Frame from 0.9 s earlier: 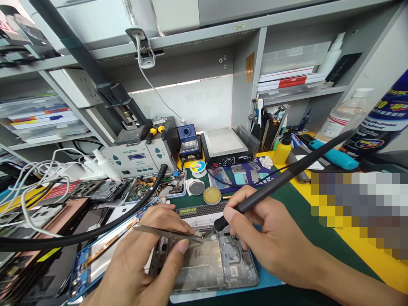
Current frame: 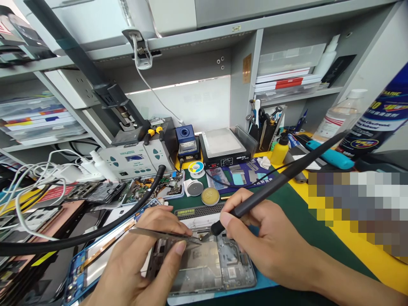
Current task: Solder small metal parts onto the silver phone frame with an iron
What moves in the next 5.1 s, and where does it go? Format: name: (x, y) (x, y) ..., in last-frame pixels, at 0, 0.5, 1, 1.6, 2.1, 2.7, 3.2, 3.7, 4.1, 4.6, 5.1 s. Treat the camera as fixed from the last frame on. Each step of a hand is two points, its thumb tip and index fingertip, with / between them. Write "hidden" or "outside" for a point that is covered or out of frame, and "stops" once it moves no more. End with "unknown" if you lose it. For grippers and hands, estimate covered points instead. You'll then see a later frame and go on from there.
metal tweezers: (165, 235) (165, 236) (165, 236) (166, 236) (165, 236) (165, 236) (160, 234) (152, 204) (151, 203) (146, 234) (158, 236)
left hand: (192, 242)/(188, 226) (173, 239)/(186, 237) (172, 240)/(187, 238) (171, 242)/(186, 239) (173, 240)/(186, 238) (172, 240)/(186, 237) (169, 241)/(180, 233) (159, 196)/(161, 205) (158, 200)/(160, 203) (160, 232)/(167, 230) (166, 248)/(173, 234)
right hand: (215, 223)/(227, 225) (215, 218)/(229, 222) (217, 215)/(229, 221) (217, 216)/(229, 222) (217, 219)/(229, 224) (219, 214)/(228, 222) (220, 206)/(228, 218) (215, 198)/(233, 207) (216, 198)/(232, 206) (224, 194)/(236, 210) (220, 199)/(235, 214)

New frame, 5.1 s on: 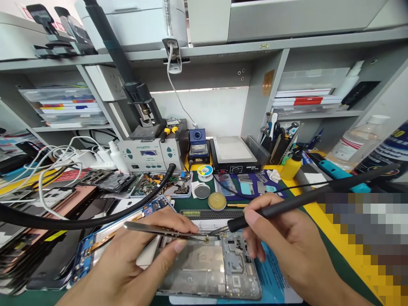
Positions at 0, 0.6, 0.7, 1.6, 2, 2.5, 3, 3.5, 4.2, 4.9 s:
black soldering iron: (297, 201) (289, 204) (290, 204) (297, 203) (297, 204) (294, 204) (295, 207) stops
metal tweezers: (166, 232) (181, 226) (183, 226) (199, 214) (199, 212) (199, 214) (200, 214) (201, 214) (198, 213) (194, 211)
left hand: (172, 245)/(181, 232) (187, 237)/(200, 230) (188, 237)/(202, 232) (203, 220)/(208, 232) (205, 222)/(213, 233) (205, 225)/(217, 232) (204, 226)/(215, 237) (207, 224)/(216, 235) (202, 223)/(212, 233) (201, 221)/(207, 227)
right hand: (236, 204)/(247, 221) (227, 213)/(239, 228) (228, 213)/(239, 229) (233, 211)/(240, 225) (233, 211)/(240, 227) (231, 213)/(238, 228) (231, 215)/(237, 233) stops

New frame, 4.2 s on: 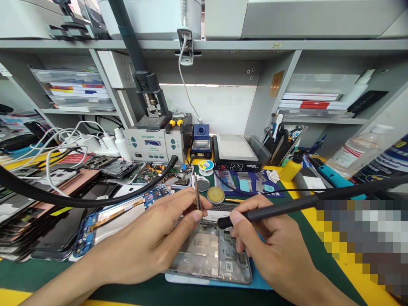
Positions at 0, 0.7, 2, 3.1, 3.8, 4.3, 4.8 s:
black soldering iron: (293, 205) (293, 203) (289, 198) (291, 197) stops
metal tweezers: (198, 201) (194, 198) (187, 198) stops
left hand: (202, 209)/(210, 220) (201, 207)/(205, 215) (199, 208)/(199, 215) (198, 211)/(200, 214) (202, 211)/(200, 209) (196, 213)/(199, 214) (200, 211)/(202, 214)
right hand: (230, 209)/(233, 226) (231, 208)/(233, 225) (229, 202)/(236, 218) stops

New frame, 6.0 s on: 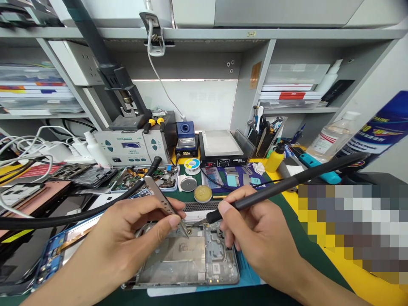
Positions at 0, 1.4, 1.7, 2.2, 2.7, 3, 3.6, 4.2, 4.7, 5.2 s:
black soldering iron: (275, 189) (267, 189) (272, 189) (273, 189) (271, 195) (269, 196) (271, 191) stops
metal tweezers: (167, 206) (146, 182) (139, 188) (136, 201) (155, 205) (166, 207) (177, 206) stops
left hand: (183, 217)/(184, 212) (145, 168)/(152, 172) (145, 191)/(156, 185) (151, 209)/(163, 195) (161, 217)/(174, 204) (170, 220)/(180, 224) (181, 217)/(186, 226) (184, 216)/(187, 226) stops
right hand: (217, 199)/(223, 213) (217, 193)/(227, 207) (221, 192)/(227, 209) (218, 195)/(226, 210) (220, 194)/(229, 210) (214, 199)/(226, 214) (207, 205)/(221, 215) (210, 200)/(220, 217) stops

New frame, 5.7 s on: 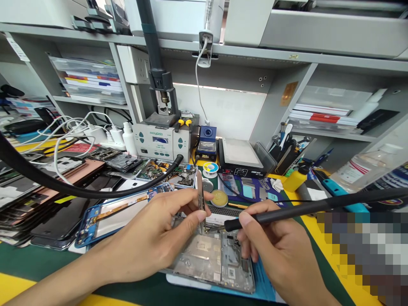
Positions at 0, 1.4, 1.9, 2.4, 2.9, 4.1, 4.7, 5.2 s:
black soldering iron: (298, 209) (297, 222) (294, 223) stops
left hand: (207, 210)/(208, 223) (201, 206)/(206, 207) (200, 204)/(208, 210) (200, 204)/(210, 210) (200, 205)/(206, 217) (202, 204)/(210, 213) (200, 203)/(211, 209) (199, 205)/(209, 211)
right hand: (237, 205)/(240, 223) (235, 224)/(241, 227) (237, 225)/(240, 228) (235, 223)/(240, 228) (234, 222)/(240, 227) stops

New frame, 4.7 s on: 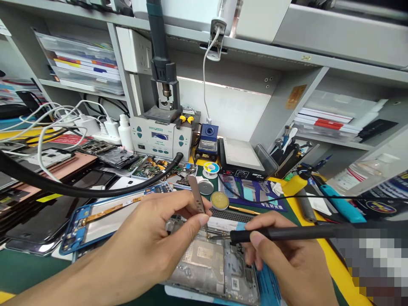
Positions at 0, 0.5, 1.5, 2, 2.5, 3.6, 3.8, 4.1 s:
black soldering iron: (307, 233) (307, 232) (303, 219) (300, 219) (299, 219) (300, 219) (300, 219) (298, 217)
left hand: (206, 209)/(216, 215) (204, 212)/(214, 217) (204, 209)/(210, 214) (207, 214)/(210, 225) (208, 212)/(214, 221) stops
right hand: (242, 230)/(246, 234) (240, 227)/(245, 234) (240, 212)/(246, 234) stops

